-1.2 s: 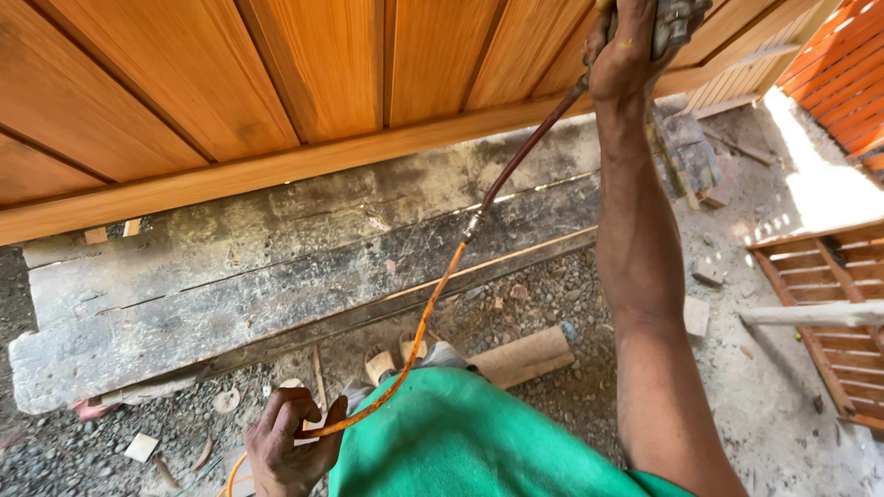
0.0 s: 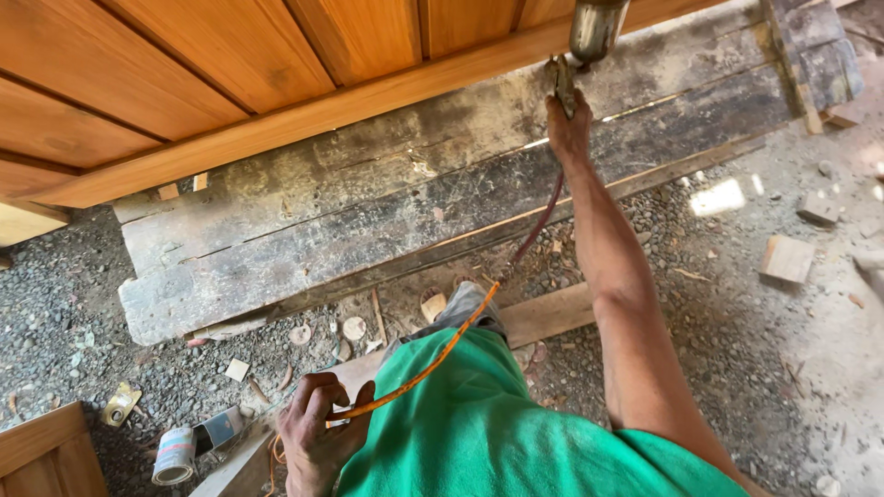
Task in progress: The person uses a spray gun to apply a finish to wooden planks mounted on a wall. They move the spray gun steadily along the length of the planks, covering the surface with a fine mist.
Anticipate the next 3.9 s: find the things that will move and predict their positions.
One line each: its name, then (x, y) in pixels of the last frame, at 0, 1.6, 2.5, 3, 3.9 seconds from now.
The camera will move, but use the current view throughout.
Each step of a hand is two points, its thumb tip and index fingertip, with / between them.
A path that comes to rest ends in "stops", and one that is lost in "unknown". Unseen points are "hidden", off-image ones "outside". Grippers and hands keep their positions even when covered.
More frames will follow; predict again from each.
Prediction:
metal spray gun with cup: (573, 62) outside outside (599, 49) outside
orange and dark red air hose: (445, 353) (561, 288) (585, 312) (573, 331) (618, 304)
left hand: (369, 384)/(342, 394) (472, 340)/(444, 352) (519, 340)/(499, 351) (530, 363)/(510, 370) (541, 349)/(520, 367)
right hand: (547, 89)/(551, 92) outside (650, 31)/(646, 28) (583, 97)/(588, 97) outside

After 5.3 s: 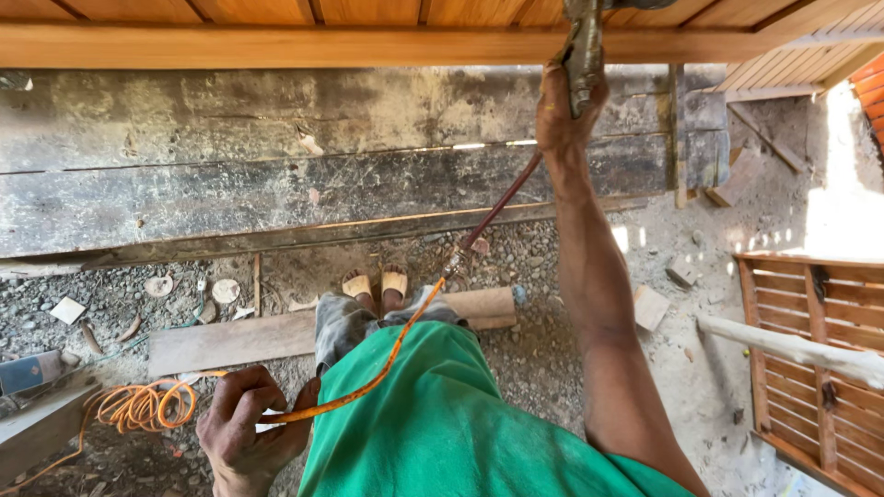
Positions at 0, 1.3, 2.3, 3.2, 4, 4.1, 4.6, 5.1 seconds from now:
metal spray gun with cup: (586, 41) outside outside (550, 60) outside outside outside (606, 39)
orange and dark red air hose: (392, 356) (332, 351) (364, 349) (431, 344) (474, 319) (475, 316) (481, 325) (481, 349)
left hand: (315, 383)/(279, 396) (247, 368)/(208, 386) (282, 363)/(242, 380) (365, 358)/(334, 377) (393, 340)/(363, 357) (395, 341)/(364, 358) (393, 345)/(365, 366) (418, 355)/(397, 378)
right hand: (560, 62)/(558, 57) outside/(611, 4) outside/(616, 15) (518, 104)/(521, 106) outside outside outside (576, 70)/(574, 71)

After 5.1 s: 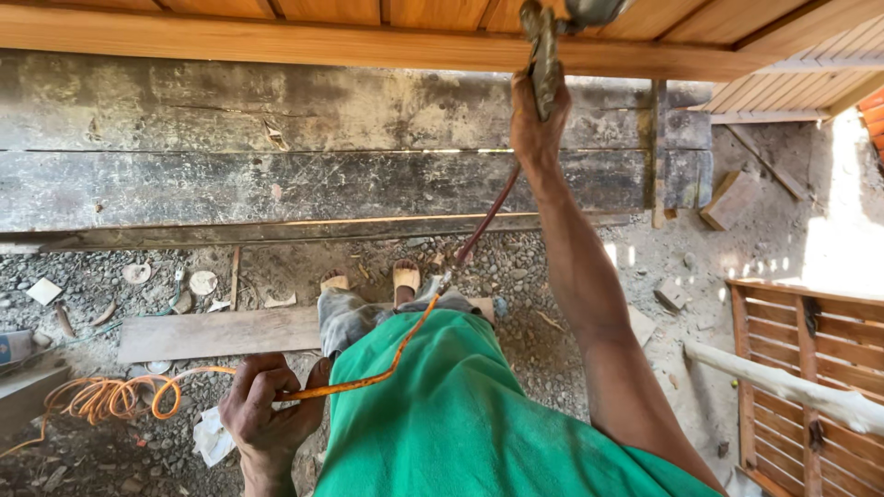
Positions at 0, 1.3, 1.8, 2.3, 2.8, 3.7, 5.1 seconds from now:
metal spray gun with cup: (552, 48) outside outside outside (576, 44) (621, 25) outside
orange and dark red air hose: (395, 359) (400, 356) (387, 324) (370, 347) (368, 354) (465, 349) (484, 334)
left hand: (323, 361)/(292, 383) (319, 361)/(283, 376) (295, 352)/(256, 366) (279, 352)/(238, 369) (289, 353)/(250, 368) (407, 345)/(381, 359) (413, 336)/(387, 355)
right hand: (523, 79)/(523, 79) outside unknown

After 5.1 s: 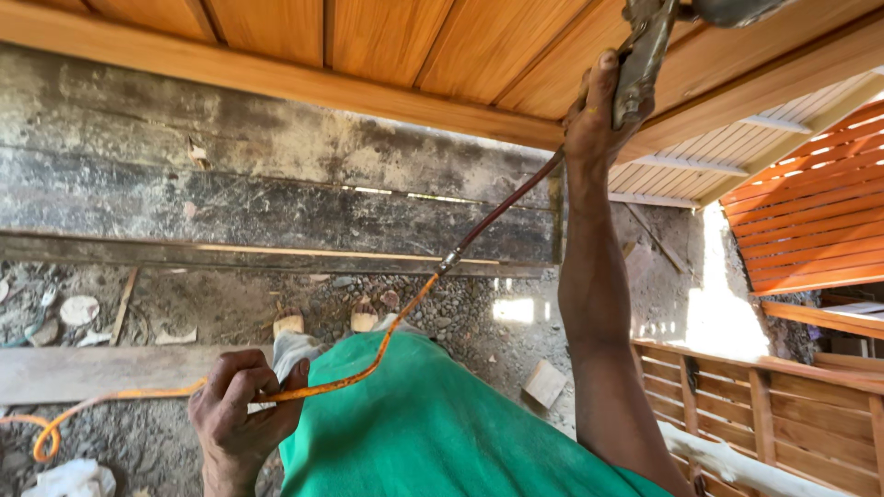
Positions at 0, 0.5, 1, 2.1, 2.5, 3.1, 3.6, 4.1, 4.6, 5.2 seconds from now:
metal spray gun with cup: (652, 48) (520, 120) (497, 140) (780, 33) (702, 44) (543, 114) (513, 136) (626, 84) (792, 32) (639, 91)
orange and dark red air hose: (376, 362) (382, 375) (399, 377) (445, 335) (435, 362) (420, 377) (424, 378) (431, 376) (418, 367) (390, 389)
left hand: (305, 363)/(271, 381) (320, 367)/(291, 383) (348, 374)/(323, 389) (361, 355)/(334, 370) (357, 362)/(331, 377) (371, 372)/(350, 384) (379, 377)/(358, 391) (365, 377)/(343, 390) (337, 384)/(308, 402) (308, 398)/(276, 415)
right hand: (609, 58)/(598, 78) (491, 143)/(493, 145) (472, 163)/(474, 169) outside/(702, 23) (650, 59)/(638, 75) (512, 149)/(515, 149) (488, 165)/(494, 161) (579, 108)/(579, 126) (749, 8)/(721, 42) (606, 96)/(604, 99)

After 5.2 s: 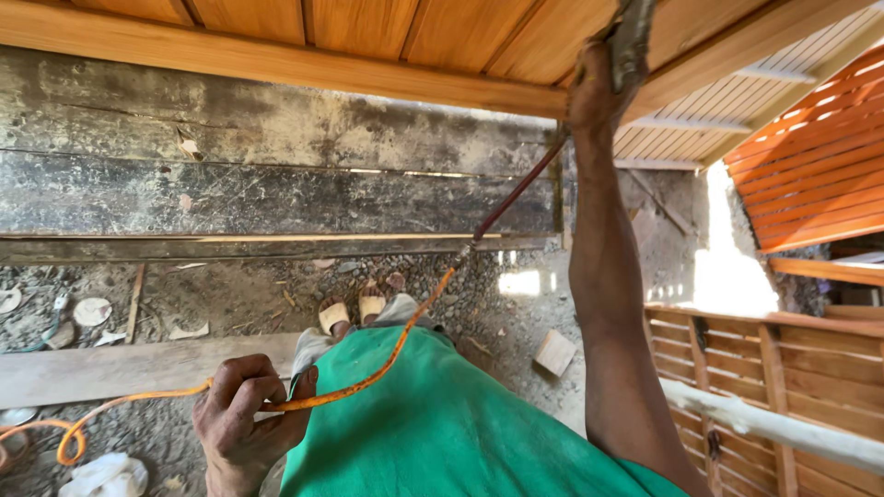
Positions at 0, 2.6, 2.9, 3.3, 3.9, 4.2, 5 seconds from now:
metal spray gun with cup: (630, 36) hidden (583, 89) (539, 114) (598, 78) (728, 25) (688, 64)
orange and dark red air hose: (392, 359) (391, 363) (404, 368) (438, 379) (452, 370) (485, 344) (502, 337)
left hand: (311, 373)/(279, 390) (330, 378)/(309, 393) (355, 369)/(333, 385) (391, 363)/(368, 375) (400, 354)/(378, 364) (415, 347)/(393, 356) (439, 338)/(420, 346)
right hand: (595, 44)/(594, 48) (616, 80)/(623, 89) (558, 106)/(565, 112) (510, 140)/(512, 142) (559, 110)/(558, 109) (690, 28)/(676, 34) (659, 60)/(661, 58)

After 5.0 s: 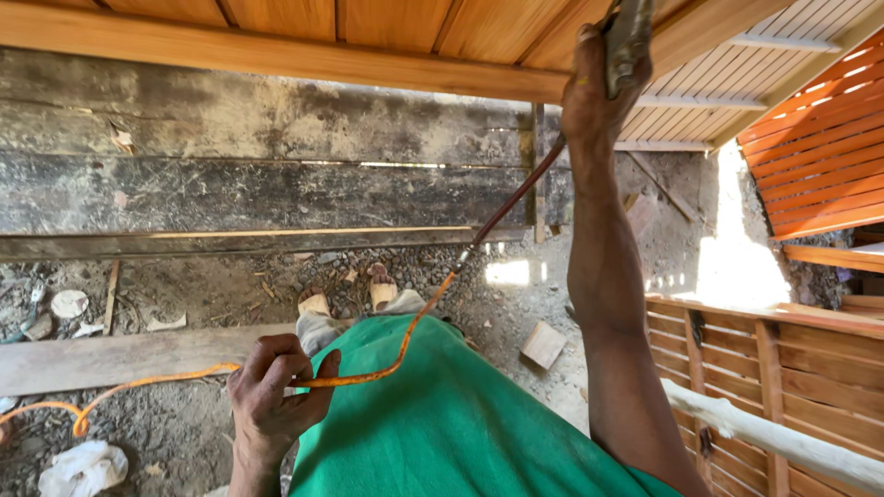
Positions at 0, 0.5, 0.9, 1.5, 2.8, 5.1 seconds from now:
metal spray gun with cup: (627, 39) (543, 75) (507, 107) (579, 50) (661, 52) (697, 86)
orange and dark red air hose: (399, 359) (405, 360) (413, 364) (439, 354) (428, 340) (450, 331)
left hand: (336, 357)/(305, 369) (352, 351)/(326, 361) (370, 351)/(347, 362) (392, 343)/(367, 355) (354, 337)/(325, 349) (346, 342)/(319, 351)
right hand: (592, 35)/(597, 32) (515, 106)/(521, 110) (482, 142)/(488, 144) (540, 85)/(546, 84) (623, 38)/(618, 50) (677, 38)/(675, 34)

